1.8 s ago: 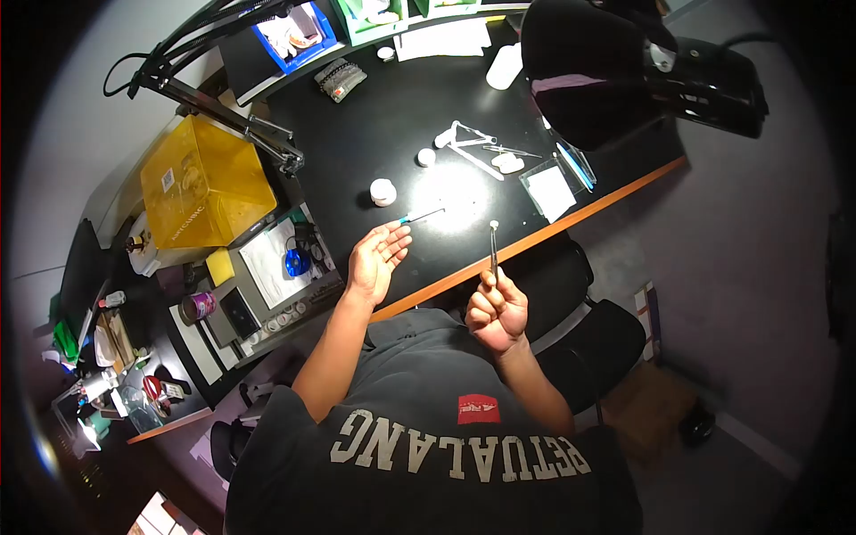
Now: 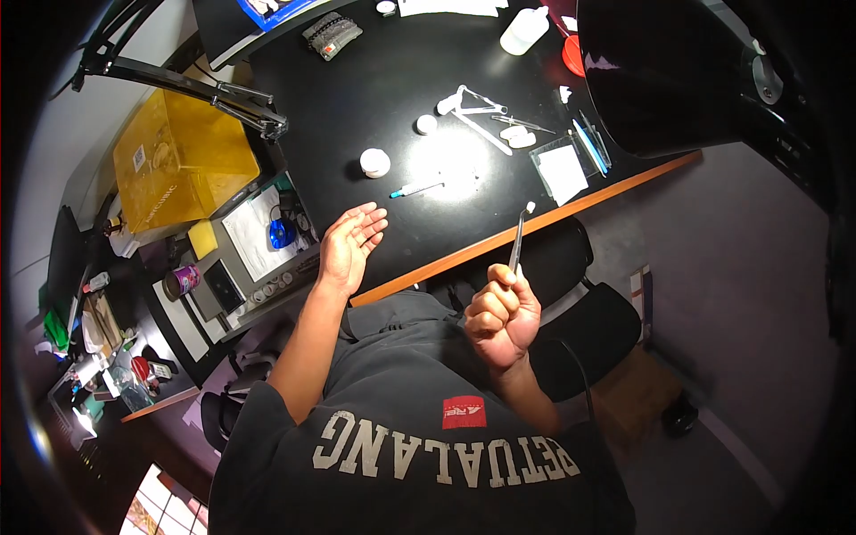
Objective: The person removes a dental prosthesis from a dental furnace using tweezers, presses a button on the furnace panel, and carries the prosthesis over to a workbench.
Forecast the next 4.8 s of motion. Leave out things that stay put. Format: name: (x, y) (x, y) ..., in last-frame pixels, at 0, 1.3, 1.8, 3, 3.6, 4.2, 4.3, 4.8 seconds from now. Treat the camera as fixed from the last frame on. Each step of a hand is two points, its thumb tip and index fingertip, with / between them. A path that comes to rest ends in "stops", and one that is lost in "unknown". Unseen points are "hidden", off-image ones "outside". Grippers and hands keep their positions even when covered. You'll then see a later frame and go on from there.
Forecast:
metal tweezers: (516, 246) (474, 253) (469, 253) (456, 239) (509, 221) (521, 224) (510, 226) (474, 234)
small white dental crown: (530, 206) (456, 225) (447, 224) (439, 214) (505, 194) (518, 197) (504, 199) (463, 214)
right hand: (519, 268)/(516, 283) (488, 276)/(473, 283) (479, 277)/(472, 278) (468, 253)/(461, 264) (513, 236)/(506, 247) (525, 242)/(516, 248) (515, 241)/(505, 249) (484, 256)/(479, 265)

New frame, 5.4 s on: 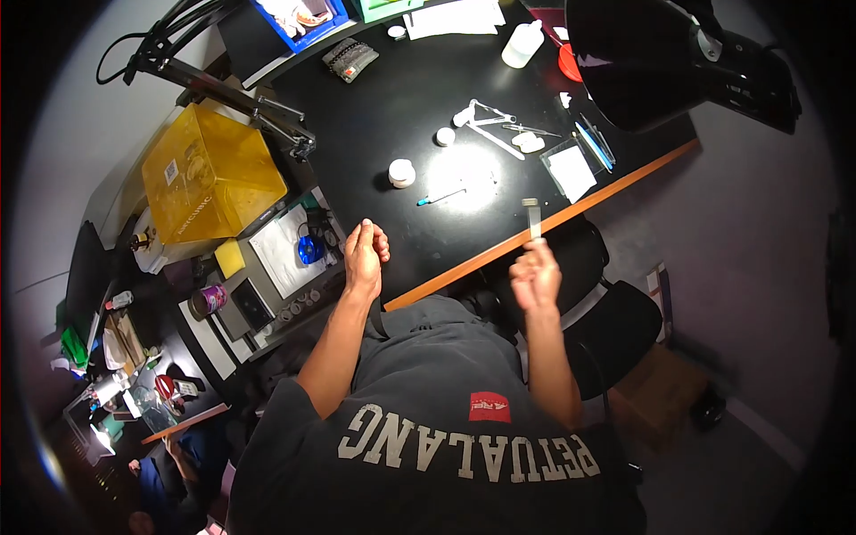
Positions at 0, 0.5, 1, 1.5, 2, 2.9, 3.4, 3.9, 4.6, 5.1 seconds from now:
metal tweezers: (535, 225) (476, 248) (532, 227) (501, 234) (479, 241) (532, 228) (552, 228) (482, 240) (548, 229) (473, 247)
small white dental crown: (530, 202) (460, 229) (528, 205) (490, 212) (465, 222) (527, 205) (553, 205) (469, 222) (547, 206) (459, 229)
left hand: (367, 219)/(378, 235) (389, 223)/(393, 232) stops
right hand: (537, 241)/(534, 248) (497, 259)/(495, 268) (538, 241)/(529, 247) (508, 250)/(504, 256) (497, 255)/(494, 264) (532, 247)/(527, 255) (543, 243)/(534, 250) (505, 254)/(500, 265) (539, 242)/(531, 253) (499, 256)/(496, 266)

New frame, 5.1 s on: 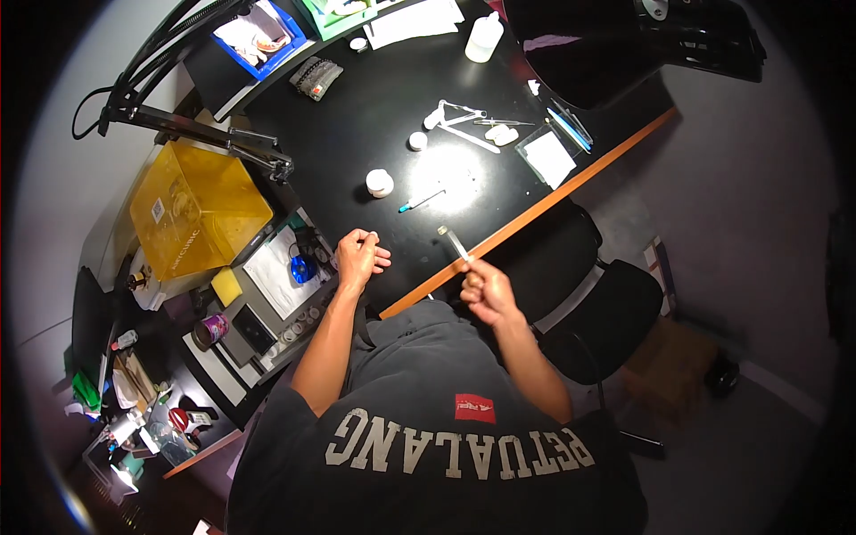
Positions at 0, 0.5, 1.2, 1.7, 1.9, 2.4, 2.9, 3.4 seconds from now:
metal tweezers: (457, 246) (499, 232) (466, 236) (535, 218) (471, 235) (533, 221) (474, 236) (481, 231)
small white dental crown: (441, 230) (491, 211) (451, 219) (532, 196) (457, 218) (531, 198) (460, 220) (469, 212)
right hand: (484, 252)/(483, 262) (503, 249)/(498, 256) (484, 249)/(480, 257) (519, 235)/(520, 243) (491, 246)/(489, 254) (528, 236)/(523, 245) (491, 251)/(491, 258) (498, 246)/(494, 254)

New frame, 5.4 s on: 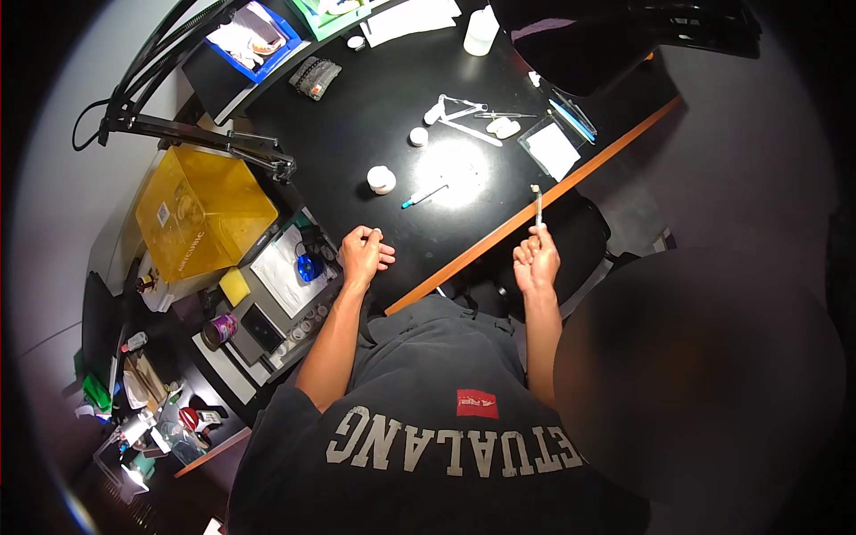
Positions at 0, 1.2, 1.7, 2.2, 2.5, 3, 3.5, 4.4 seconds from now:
metal tweezers: (539, 210) (519, 211) (470, 233) (539, 213) (511, 213) (543, 209) (477, 231) (486, 231)
small white dental crown: (535, 189) (511, 191) (454, 217) (535, 192) (500, 195) (541, 187) (463, 214) (470, 213)
right hand: (531, 227)/(526, 235) (520, 233)/(514, 241) (493, 244)/(490, 252) (538, 231)/(532, 239) (521, 232)/(518, 240) (537, 226)/(530, 234) (497, 245)/(493, 253) (500, 244)/(500, 251)

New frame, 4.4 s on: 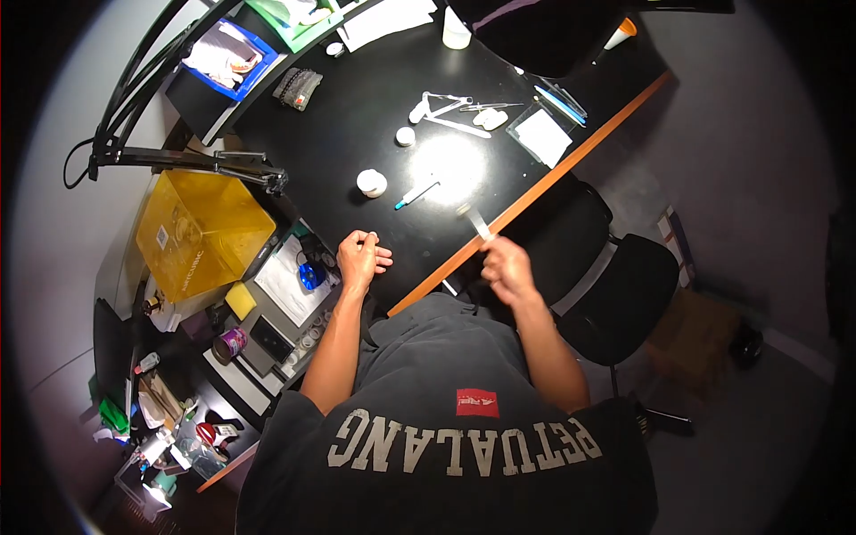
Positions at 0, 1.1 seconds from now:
metal tweezers: (480, 225) (464, 231)
left hand: (373, 233)/(377, 242) (431, 221)/(423, 226)
right hand: (496, 237)/(496, 245) (482, 245)/(474, 256)

